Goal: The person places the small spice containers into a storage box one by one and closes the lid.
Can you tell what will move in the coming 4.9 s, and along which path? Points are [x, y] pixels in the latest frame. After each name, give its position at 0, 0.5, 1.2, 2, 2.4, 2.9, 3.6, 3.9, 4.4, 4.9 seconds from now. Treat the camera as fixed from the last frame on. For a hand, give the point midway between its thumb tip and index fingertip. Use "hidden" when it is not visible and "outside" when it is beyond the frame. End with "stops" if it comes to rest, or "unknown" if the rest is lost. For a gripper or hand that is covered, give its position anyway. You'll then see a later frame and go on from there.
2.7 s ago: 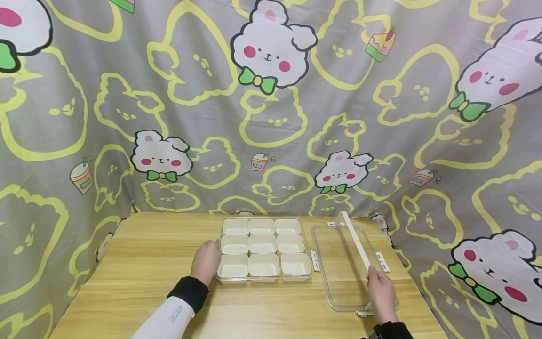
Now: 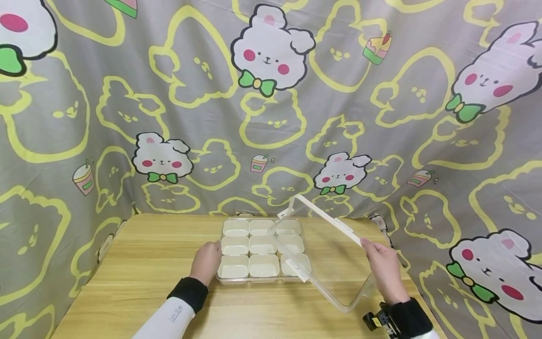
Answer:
clear lid with white handles and latches: [325, 256] [305, 252] [286, 252] [270, 249] [265, 248] stops
left hand: [218, 249] [219, 248] [219, 247] [212, 246] [205, 244] stops
right hand: [370, 251] [354, 240] [332, 229] [312, 221] [306, 220] [302, 226] [300, 228] [300, 228] [302, 228] [303, 224]

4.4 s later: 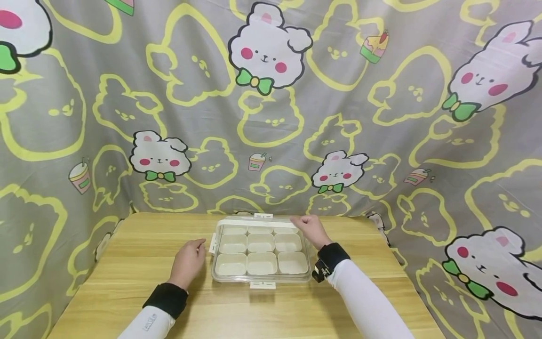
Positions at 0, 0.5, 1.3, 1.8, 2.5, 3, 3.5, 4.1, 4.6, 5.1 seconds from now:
right hand: [299, 226] [300, 222] [298, 215] [295, 218] [295, 220] [295, 221] [297, 228] [298, 240] [296, 246] [298, 246]

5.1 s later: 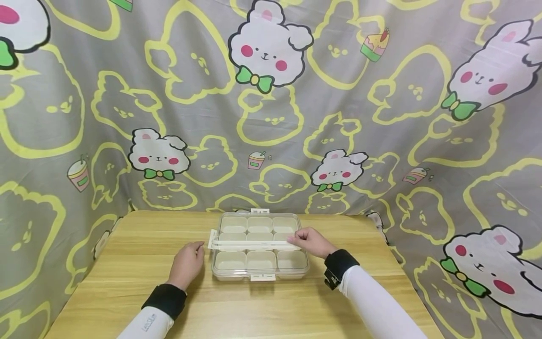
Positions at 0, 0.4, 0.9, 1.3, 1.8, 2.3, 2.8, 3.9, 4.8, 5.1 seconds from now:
left hand: [200, 246] [200, 246] [200, 245] [201, 246] [201, 246] [201, 246] [204, 239] [217, 236] stops
right hand: [297, 245] [297, 245] [296, 221] [299, 208] [298, 210] [299, 213] [300, 223] [299, 232] stops

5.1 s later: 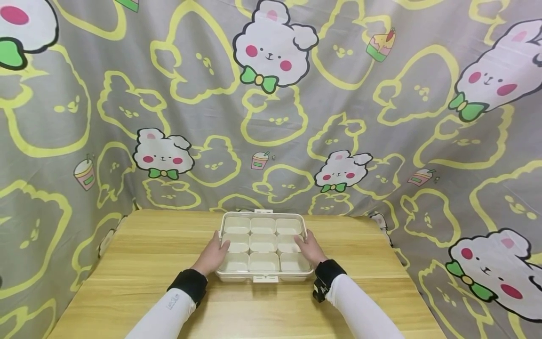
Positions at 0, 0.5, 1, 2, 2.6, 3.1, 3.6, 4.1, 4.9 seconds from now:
left hand: [220, 237] [220, 241] [225, 263] [223, 256] [221, 242] [231, 234] [234, 226] [233, 221] [230, 223]
right hand: [303, 234] [306, 221] [296, 219] [307, 229] [316, 249] [318, 264] [316, 281] [304, 287] [304, 269]

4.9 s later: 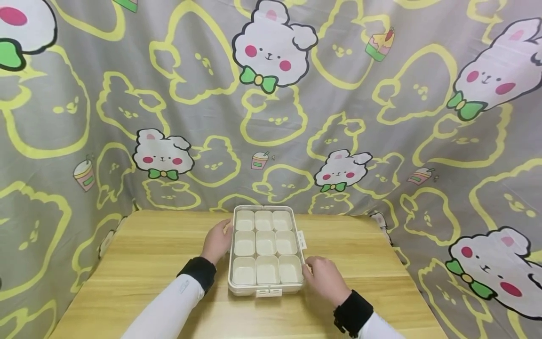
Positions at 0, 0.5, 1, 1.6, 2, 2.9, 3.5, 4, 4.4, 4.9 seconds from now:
left hand: [230, 224] [237, 234] [235, 236] [235, 236] [235, 236] [237, 254] [240, 274] [236, 273] [229, 267] [225, 254]
right hand: [305, 268] [295, 237] [293, 237] [293, 239] [293, 238] [288, 217] [282, 215] [289, 218] [299, 229] [311, 238]

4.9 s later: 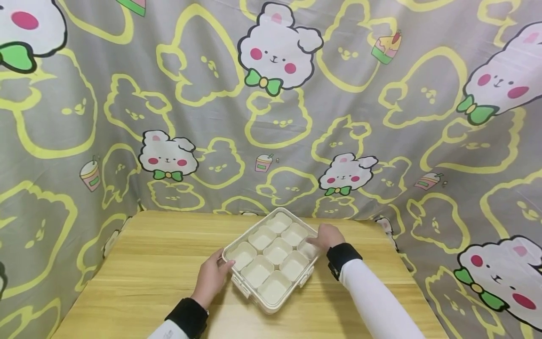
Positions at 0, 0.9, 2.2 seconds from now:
left hand: [228, 257] [227, 239] [231, 226]
right hand: [314, 243] [328, 257] [323, 268]

